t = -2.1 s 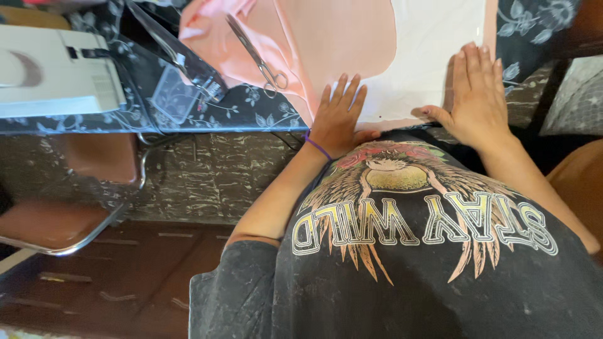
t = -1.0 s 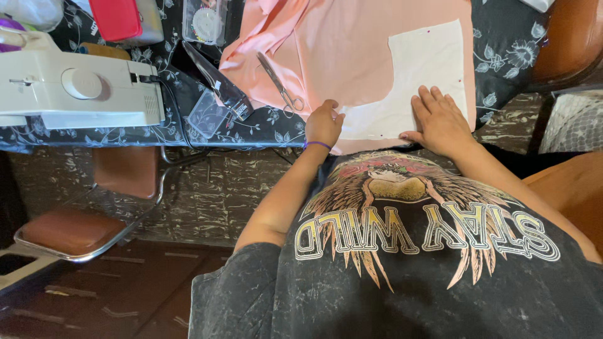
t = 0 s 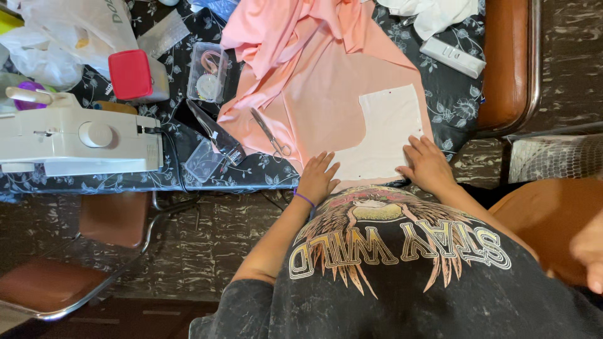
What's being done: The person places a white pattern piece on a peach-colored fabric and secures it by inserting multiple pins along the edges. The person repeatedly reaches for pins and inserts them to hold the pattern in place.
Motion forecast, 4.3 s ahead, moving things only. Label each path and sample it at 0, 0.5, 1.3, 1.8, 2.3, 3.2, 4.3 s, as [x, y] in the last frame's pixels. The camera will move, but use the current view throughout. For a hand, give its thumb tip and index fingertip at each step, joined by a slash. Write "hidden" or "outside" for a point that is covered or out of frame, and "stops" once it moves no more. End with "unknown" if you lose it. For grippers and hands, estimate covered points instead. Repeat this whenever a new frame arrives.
left hand: [340, 180]/[339, 163] [355, 165]/[357, 147] [375, 152]/[387, 124] [368, 149]/[371, 112] [377, 144]/[378, 106] [350, 135]/[336, 102] [210, 84]/[214, 75]
right hand: [398, 169]/[404, 146] [404, 156]/[409, 140] [398, 143]/[406, 124] [381, 139]/[398, 108] [379, 123]/[405, 90] [393, 127]/[426, 95] [393, 131]/[414, 108]

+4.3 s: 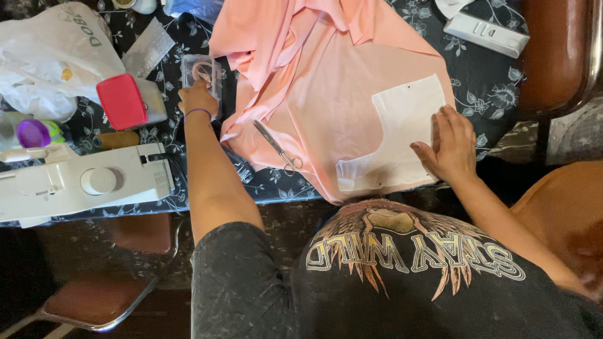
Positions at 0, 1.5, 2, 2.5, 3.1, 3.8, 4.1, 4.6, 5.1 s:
small sewing pin: hidden hidden [381, 137] [383, 132] [383, 118] [378, 122] stops
left hand: [206, 100]/[209, 88] [195, 82]/[193, 72] [352, 124]/[343, 122] [388, 137]/[379, 134] [380, 156]/[389, 136] stops
right hand: [413, 142]/[437, 113] [406, 139]/[424, 111] [382, 139]/[380, 127] [380, 133]/[378, 128] [390, 117]/[387, 120] [385, 120]/[384, 123] [388, 123]/[384, 123] [379, 120]/[381, 119] [381, 120]/[381, 119]

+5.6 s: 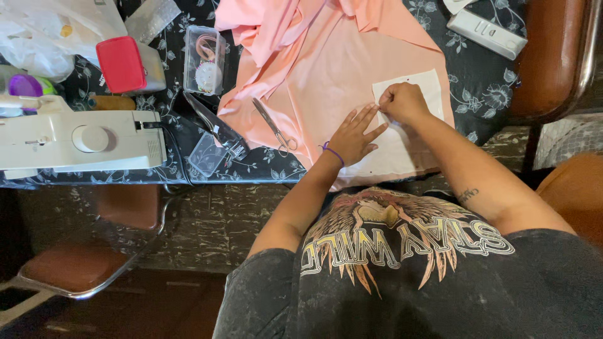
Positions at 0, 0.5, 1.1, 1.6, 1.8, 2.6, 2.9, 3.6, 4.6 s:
left hand: [378, 147]/[388, 124] [377, 147]/[387, 124] [376, 147]/[387, 126] [373, 165]/[382, 138] [365, 180]/[371, 152] [317, 141]/[308, 124] [216, 77]/[209, 68] [196, 61]/[191, 59] [374, 143]/[379, 145]
right hand: [381, 106]/[382, 104] [380, 110]/[379, 108] [384, 115]/[380, 109] [388, 120]/[385, 107] [378, 147]/[387, 110] [382, 152]/[393, 112] [387, 148]/[397, 111] [389, 145]/[402, 119] [375, 154]/[375, 145]

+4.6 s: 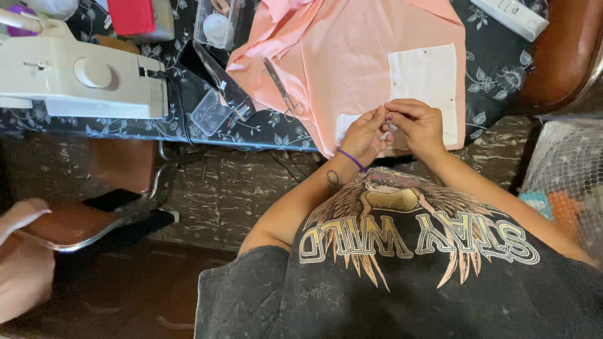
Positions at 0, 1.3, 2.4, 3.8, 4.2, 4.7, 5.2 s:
small sewing pin: [388, 120] [377, 116] stops
left hand: [384, 107]/[388, 111] [371, 149]/[375, 128] [376, 151]/[377, 130] stops
right hand: [385, 116]/[386, 106] [378, 115]/[377, 117] [377, 119]/[378, 120] [379, 123]/[380, 121] [380, 120]/[382, 122] [377, 119]/[380, 121] [379, 129]/[377, 121]

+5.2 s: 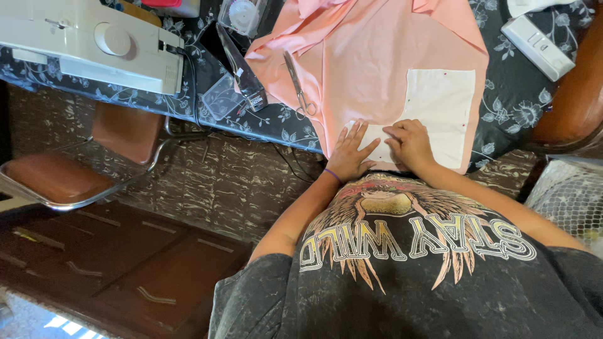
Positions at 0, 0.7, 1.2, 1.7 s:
left hand: [378, 162]/[381, 138] [394, 166]/[395, 133] [400, 174]/[406, 133] [394, 172]/[395, 132]
right hand: [385, 139]/[384, 131] [416, 133]/[441, 93] [443, 108]/[475, 68] [448, 107]/[479, 66]

